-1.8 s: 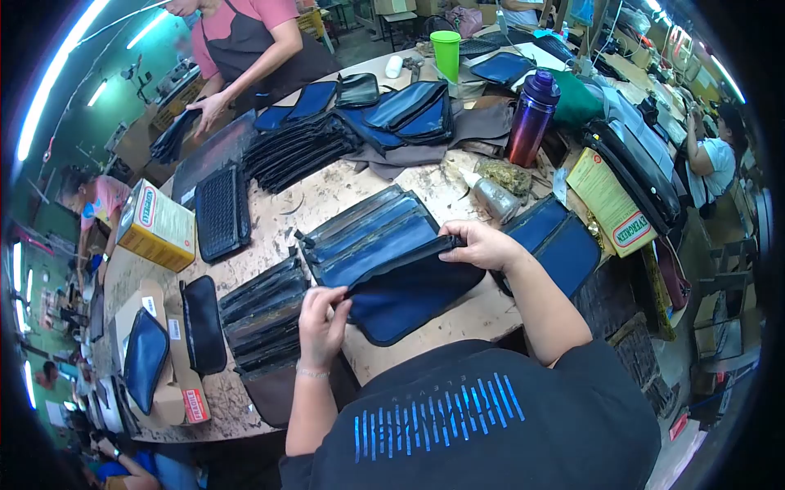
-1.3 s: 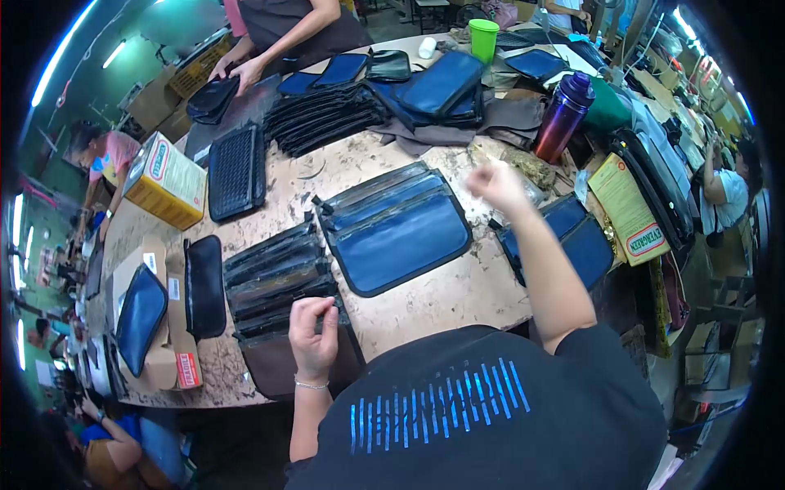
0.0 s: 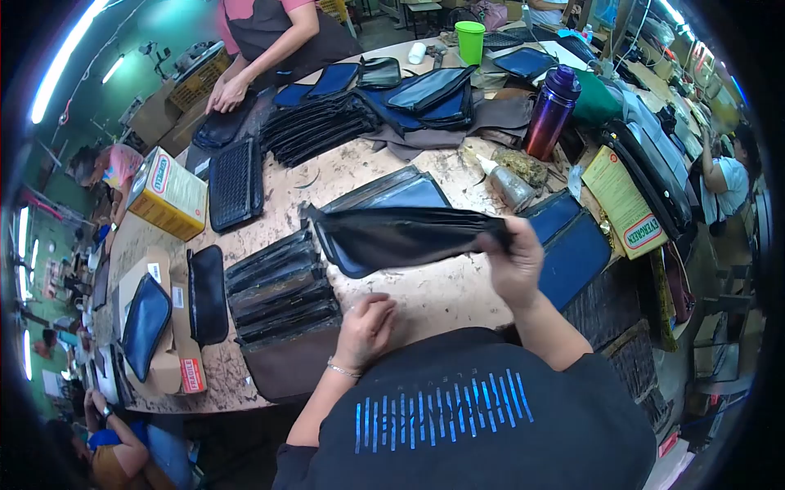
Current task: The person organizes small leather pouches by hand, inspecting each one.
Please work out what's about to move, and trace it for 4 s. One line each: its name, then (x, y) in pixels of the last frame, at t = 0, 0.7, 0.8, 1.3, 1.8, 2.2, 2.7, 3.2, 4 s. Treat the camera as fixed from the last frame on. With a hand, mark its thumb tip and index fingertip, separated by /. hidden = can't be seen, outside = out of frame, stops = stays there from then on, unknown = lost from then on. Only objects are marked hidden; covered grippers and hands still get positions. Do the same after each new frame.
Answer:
blue and brown leather pouch: (411, 236) (469, 265) (465, 270) (461, 250) (473, 241) (427, 265) (430, 241) (405, 229) (406, 249)
left hand: (394, 313)/(393, 304) (399, 344)/(400, 346) (400, 341)/(403, 332) (409, 334)/(409, 328) (313, 406)/(321, 403) (351, 378)/(349, 372) (465, 230)/(451, 211) (436, 267)/(436, 258) (452, 288)/(463, 281)
right hand: (480, 240)/(489, 225) (538, 250)/(547, 236) (527, 256)/(536, 241) (511, 249)/(516, 236) (528, 250)/(534, 236) (498, 260)/(503, 244) (475, 229)/(476, 213) (454, 274)/(453, 253) (475, 263)/(458, 247)

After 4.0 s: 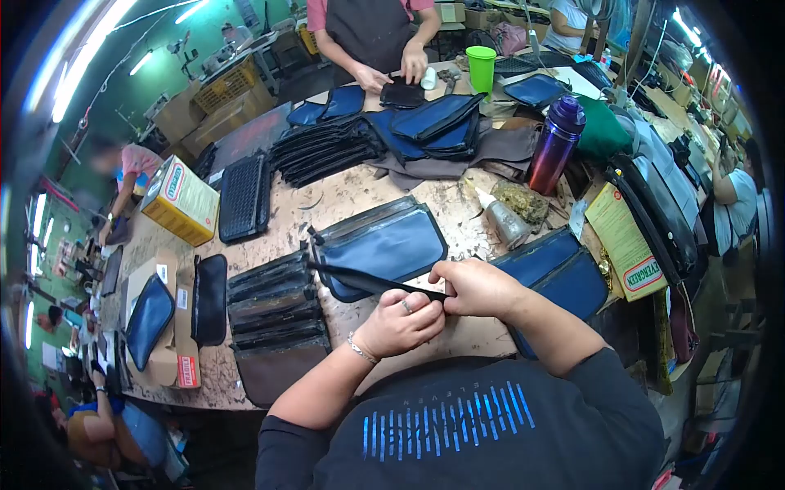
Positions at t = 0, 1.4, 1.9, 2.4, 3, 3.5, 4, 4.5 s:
blue and brown leather pouch: (380, 285) (428, 267) (416, 282) (395, 253) (405, 278) (406, 278) (409, 276) (413, 278)
left hand: (427, 324)/(438, 319) (413, 285)/(417, 273) (439, 344)/(431, 317) (393, 252)/(395, 236) (408, 255)/(395, 266) (408, 260)/(402, 268) (422, 272)/(414, 274) (417, 276)/(417, 273)
right hand: (451, 302)/(439, 284) (429, 250)/(432, 239) (425, 258)/(424, 239) (428, 212)/(421, 204) (419, 266)/(413, 252) (426, 272)/(418, 260) (430, 269)/(422, 247) (433, 267)/(427, 245)

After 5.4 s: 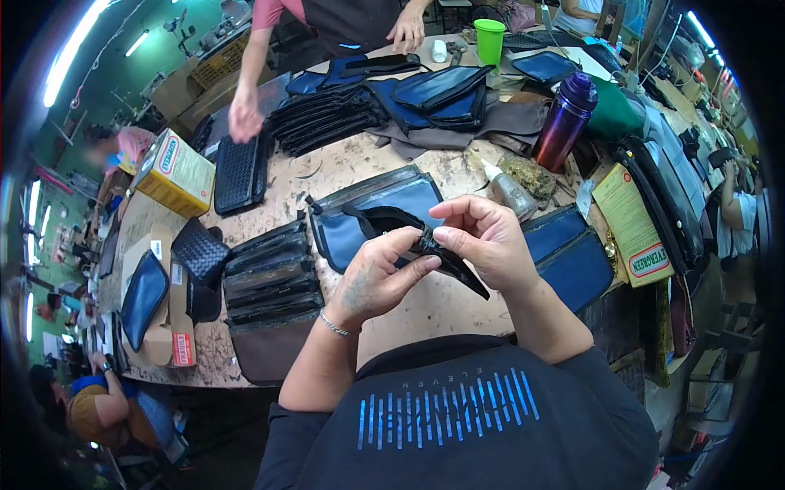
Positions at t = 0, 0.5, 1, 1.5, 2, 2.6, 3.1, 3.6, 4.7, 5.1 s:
blue and brown leather pouch: (421, 249) (426, 249) (430, 255) (427, 249) (428, 220) (414, 232) (415, 250) (412, 248) (414, 255) (415, 257)
left hand: (439, 262)/(426, 254) (436, 246)/(417, 267) (428, 261)/(424, 263) (421, 257)/(420, 248) (427, 347)/(443, 301) (403, 227)/(395, 220) (418, 249)/(411, 232) (422, 240)/(419, 229) (417, 254)/(420, 233) (429, 262)/(430, 240)
right hand: (441, 234)/(434, 214) (441, 238)/(436, 215) (435, 242)/(448, 195) (450, 270)/(445, 238) (446, 147)/(436, 139) (431, 213)/(426, 208) (430, 248)/(426, 239) (433, 253)/(426, 234) (442, 245)/(435, 224) (433, 245)/(439, 231)

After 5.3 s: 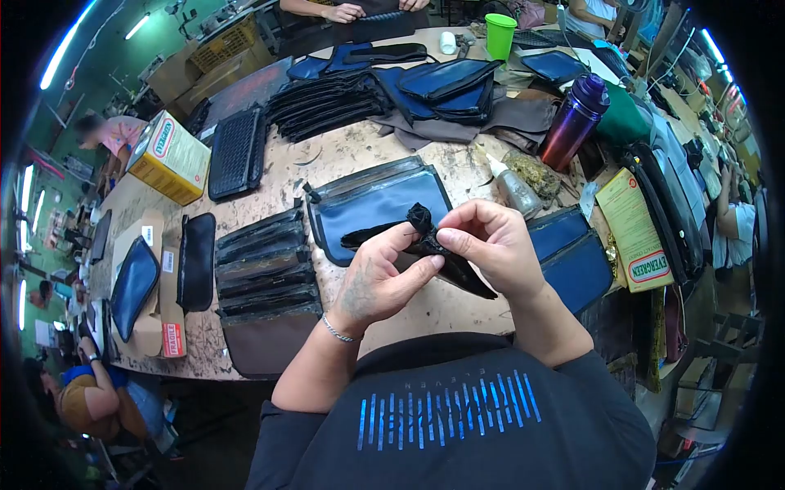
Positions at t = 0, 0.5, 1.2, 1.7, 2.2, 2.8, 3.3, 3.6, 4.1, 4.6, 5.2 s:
blue and brown leather pouch: (426, 255) (420, 263) (442, 292) (441, 294) (438, 246) (426, 261) (417, 307) (406, 294) (420, 278) (399, 322) (413, 264)
left hand: (439, 261)/(440, 233) (431, 275)/(429, 271) (446, 338)/(448, 297) (452, 318)/(454, 292) (426, 245)/(427, 226) (427, 240)/(420, 249) (358, 295)/(393, 268) (350, 266)/(382, 264) (304, 229)/(401, 221) (241, 285)/(364, 283) (280, 241)/(290, 249)
right hand: (440, 234)/(442, 224) (434, 253)/(416, 234) (444, 234)/(427, 238) (434, 248)/(430, 243) (499, 211)/(490, 199) (458, 316)/(456, 240) (451, 220)/(452, 187) (513, 176)/(530, 116) (440, 232)/(416, 227) (433, 260)/(416, 261) (456, 235)/(454, 233)

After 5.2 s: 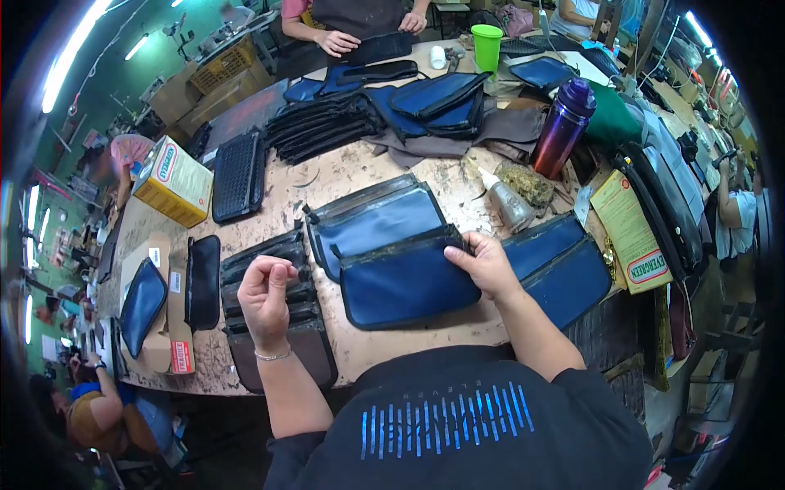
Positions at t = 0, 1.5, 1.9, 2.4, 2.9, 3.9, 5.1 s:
blue and brown leather pouch: (407, 279) (392, 265) (390, 271) (404, 276) (407, 280) (418, 294) (417, 300)
left hand: (278, 262)/(288, 270) (396, 293)/(378, 264) (378, 293)/(372, 257) (398, 285)/(380, 276) (390, 284)/(386, 274) (405, 307)/(409, 296) (414, 328)/(413, 326)
right hand: (448, 250)/(446, 248) (405, 271)/(390, 226) (405, 267)/(399, 239) (411, 277)/(409, 246) (417, 281)/(413, 253) (431, 306)/(428, 286) (443, 325)/(438, 321)

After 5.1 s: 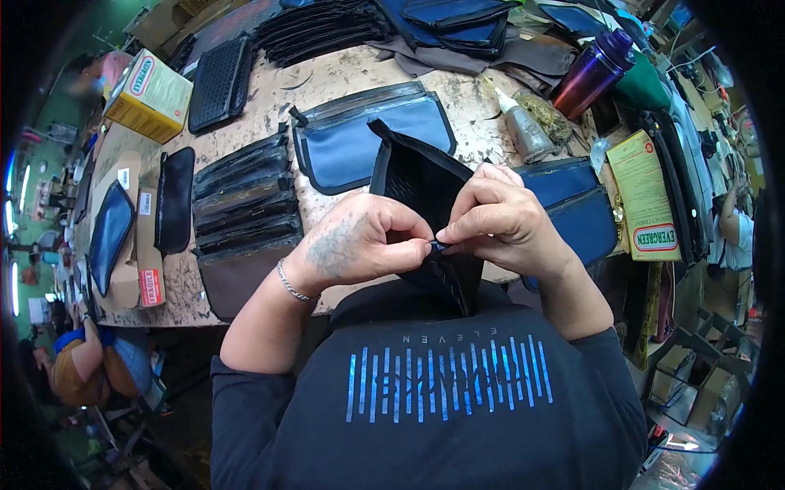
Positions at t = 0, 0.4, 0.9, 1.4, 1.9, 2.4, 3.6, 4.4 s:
blue and brown leather pouch: (427, 214) (434, 200) (449, 202) (457, 215) (436, 234) (410, 235) (421, 237) (409, 238)
left hand: (419, 250)/(417, 247) (438, 258)/(433, 252) (454, 256)/(456, 243) (453, 266)/(454, 247) (391, 326)/(433, 246) (348, 219)/(330, 213) (365, 247)/(350, 229) (393, 221)/(389, 219)
right hand: (455, 250)/(452, 243) (460, 268)/(461, 237) (475, 262)/(483, 247) (496, 273)/(500, 248) (522, 285)/(517, 261) (465, 180)/(464, 191) (459, 199)/(450, 187) (432, 197)/(406, 172)

